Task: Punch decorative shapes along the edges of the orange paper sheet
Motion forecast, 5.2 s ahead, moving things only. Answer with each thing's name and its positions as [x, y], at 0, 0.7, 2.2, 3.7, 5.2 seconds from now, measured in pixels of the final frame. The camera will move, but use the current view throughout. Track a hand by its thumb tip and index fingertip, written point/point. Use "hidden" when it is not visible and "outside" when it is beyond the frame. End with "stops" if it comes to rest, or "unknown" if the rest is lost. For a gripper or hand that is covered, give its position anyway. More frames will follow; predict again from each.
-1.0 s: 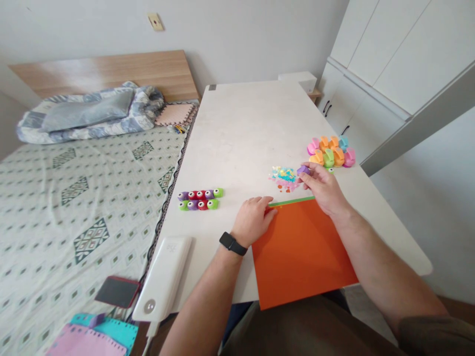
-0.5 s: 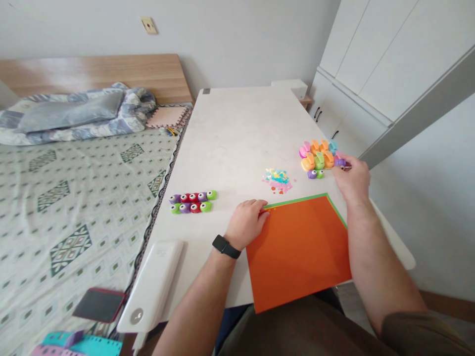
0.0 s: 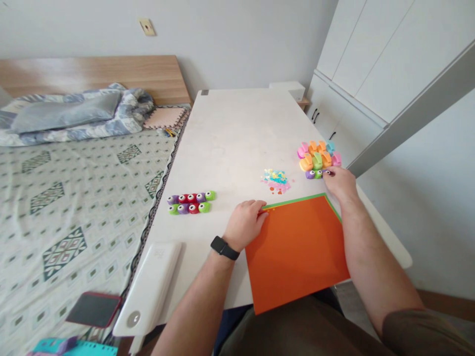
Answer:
green craft punch: [210, 196] [210, 196] [279, 196] [281, 207] [280, 207]

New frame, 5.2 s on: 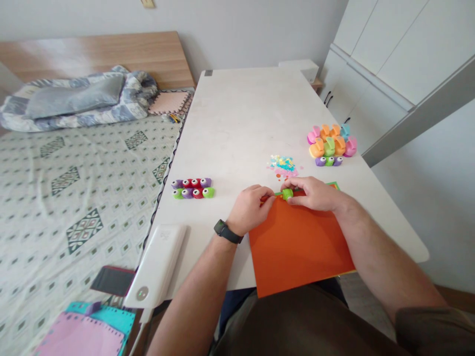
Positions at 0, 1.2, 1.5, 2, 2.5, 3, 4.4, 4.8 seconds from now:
left hand: [273, 197]/[275, 200] [274, 199]/[276, 200] [274, 198]/[276, 201] [273, 197]/[274, 200] [274, 197]/[274, 200] [281, 200]/[275, 198] [294, 207]/[285, 196] [296, 207]/[287, 193]

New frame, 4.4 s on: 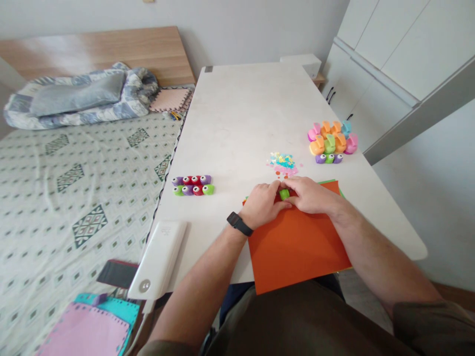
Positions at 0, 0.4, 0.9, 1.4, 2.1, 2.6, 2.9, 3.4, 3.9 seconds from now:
green craft punch: [284, 194] [285, 193] [287, 181] [288, 175] [289, 172] [308, 152] [349, 141] [346, 158] [344, 157]
left hand: [292, 204]/[284, 193] [294, 205]/[286, 191] [283, 202]/[280, 184] [283, 200]/[283, 190] [283, 201]/[283, 187] [278, 200]/[279, 193] stops
right hand: [286, 200]/[281, 195] [286, 199]/[279, 192] [286, 187]/[281, 182] [290, 168]/[285, 177] [291, 165]/[288, 176] [310, 151]/[308, 151] [346, 142]/[349, 138] [347, 158]/[345, 154] [344, 159]/[346, 151]

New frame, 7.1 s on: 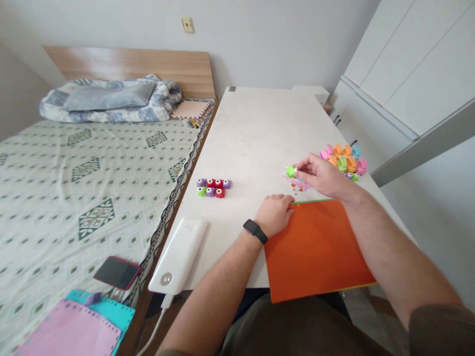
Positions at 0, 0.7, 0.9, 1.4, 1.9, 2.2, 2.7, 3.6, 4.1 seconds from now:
green craft punch: [291, 171] [306, 200] [306, 201] stops
left hand: [292, 211]/[294, 204] [293, 206]/[297, 204] [293, 206]/[296, 204] [293, 206]/[297, 204] [294, 206]/[298, 204] [294, 206]/[298, 204] [294, 206]/[298, 204] [316, 217]/[306, 200] [315, 215]/[305, 204]
right hand: [294, 175]/[298, 170] [309, 206]/[300, 196] [309, 208]/[298, 198] [307, 210]/[297, 198] [309, 210]/[299, 199] [310, 211]/[304, 206] stops

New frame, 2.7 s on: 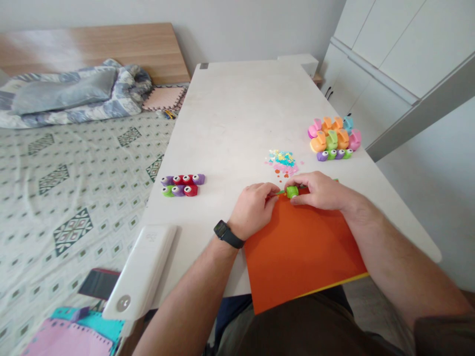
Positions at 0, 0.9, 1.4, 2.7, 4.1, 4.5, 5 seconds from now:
green craft punch: [292, 192] [291, 192] [292, 192] [294, 182] [294, 170] [293, 172] [308, 153]
left hand: [276, 197]/[280, 195] [301, 208]/[291, 189] [300, 206]/[289, 193] [287, 202]/[285, 185] [288, 200]/[289, 180] [288, 200]/[288, 182] [285, 199]/[285, 187]
right hand: [293, 201]/[288, 195] [293, 200]/[287, 195] [294, 200]/[290, 196] [292, 191]/[287, 186] [298, 163]/[291, 177] [296, 165]/[288, 178] [311, 152]/[304, 153]

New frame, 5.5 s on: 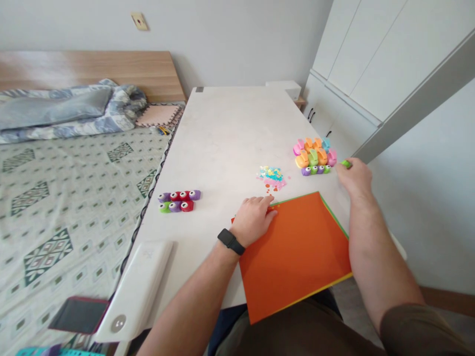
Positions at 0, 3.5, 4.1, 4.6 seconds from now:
green craft punch: [344, 163] [333, 170] stops
purple craft punch: [194, 195] [193, 196] [232, 170] [278, 189]
right hand: [339, 165]/[343, 163] [191, 198]/[190, 195] [233, 173]/[240, 168] [282, 196]/[276, 184]

